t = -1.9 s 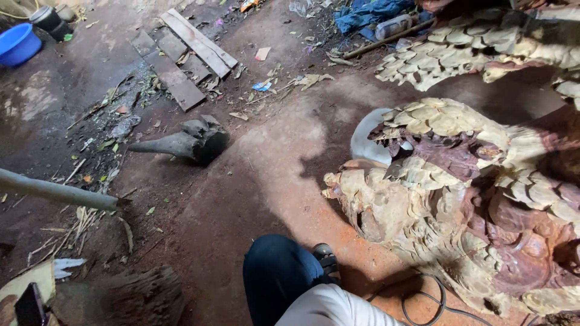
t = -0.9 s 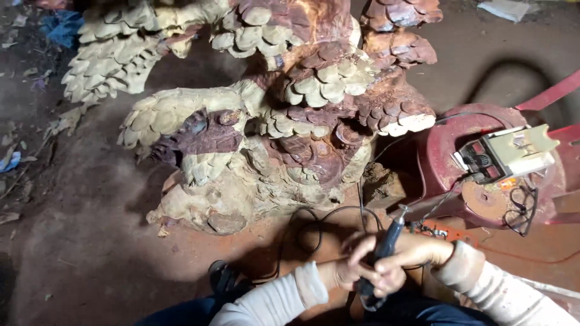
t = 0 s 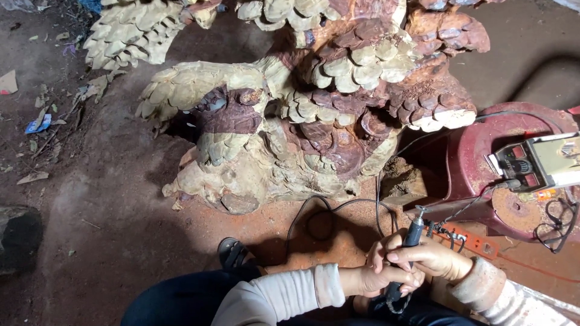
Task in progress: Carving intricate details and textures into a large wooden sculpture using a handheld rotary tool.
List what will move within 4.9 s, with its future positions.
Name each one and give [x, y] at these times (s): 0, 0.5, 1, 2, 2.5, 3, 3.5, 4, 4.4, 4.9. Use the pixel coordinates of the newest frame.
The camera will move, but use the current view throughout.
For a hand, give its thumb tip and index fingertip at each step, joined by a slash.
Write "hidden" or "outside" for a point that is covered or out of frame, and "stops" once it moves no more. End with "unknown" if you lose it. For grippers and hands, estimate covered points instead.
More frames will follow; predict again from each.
dark handheld rotary carving tool: [406, 252] [397, 244] [400, 252] [363, 219] [361, 215] [370, 218] [391, 236] stops
small metal carving bit: [420, 209] [410, 205] [457, 185] hidden hidden [412, 189] [414, 202] stops
left hand: [412, 283]/[404, 280] [403, 265]/[398, 265] [402, 274]/[400, 267] [383, 227]/[376, 235] [384, 228]/[375, 236] [390, 231]/[385, 240] [398, 255]/[406, 250] [395, 253]/[401, 247] [394, 251]/[399, 246] [391, 250]/[394, 245]
right hand: [389, 255]/[391, 267] [383, 232]/[383, 236] [450, 184]/[451, 192] [379, 230]/[387, 229] [385, 227]/[386, 226] [418, 191]/[412, 177] [421, 206]/[418, 193] [419, 207]/[419, 196] [418, 206]/[417, 195] [414, 208]/[414, 202]

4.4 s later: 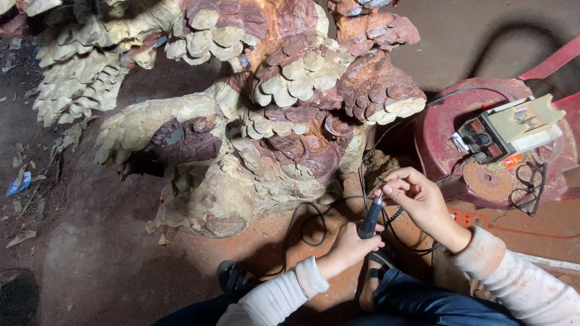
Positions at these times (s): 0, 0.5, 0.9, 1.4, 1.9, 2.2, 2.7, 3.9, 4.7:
dark handheld rotary carving tool: [370, 223] [369, 222] [369, 222] [368, 222] [369, 225] [368, 227] [370, 224] [280, 237] [186, 271]
left hand: [377, 239]/[382, 232] [374, 238]/[377, 232] [374, 239]/[376, 236] [372, 240]/[375, 237] [376, 244]/[375, 224] [381, 245]/[381, 251] [380, 244]/[379, 251] [310, 266]/[296, 267] [210, 282]/[202, 295]
right hand: [388, 191]/[385, 180] [385, 194]/[384, 187] [390, 186]/[386, 186] [387, 189]/[383, 190] [358, 225]/[349, 230] [379, 195]/[357, 202] [385, 187]/[371, 195] [383, 247]/[383, 235] [456, 133]/[456, 124]

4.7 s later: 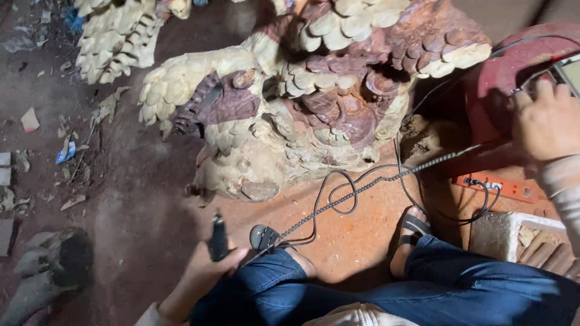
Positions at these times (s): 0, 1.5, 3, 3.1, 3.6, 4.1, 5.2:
dark handheld rotary carving tool: [218, 241] [322, 184] [326, 174] [326, 175] [321, 176] [317, 173] [308, 173]
left hand: [241, 253]/[234, 264] [325, 191]/[320, 201] [326, 178]/[332, 165] [326, 179]/[331, 165] [320, 178]/[327, 166] [315, 176]/[324, 165] [306, 176]/[314, 165]
right hand: [515, 111]/[516, 101] [453, 161]/[453, 159] [342, 164]/[333, 174] [342, 165]/[332, 174] [339, 169]/[326, 174] [336, 166]/[321, 170] [325, 166]/[311, 170]

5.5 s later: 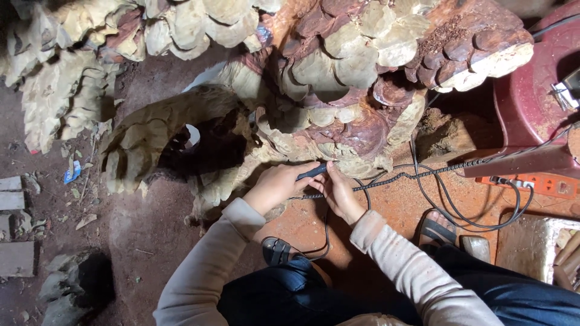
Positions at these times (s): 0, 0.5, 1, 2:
dark handheld rotary carving tool: [312, 173] [322, 170] [332, 174] [334, 187]
left hand: [308, 180]/[317, 166] [319, 178]/[327, 164] [330, 181]/[339, 165] [333, 198]/[338, 178]
right hand: [331, 162]/[316, 164] [342, 160]/[325, 161] [351, 163]/[335, 164] [349, 170]/[337, 182]

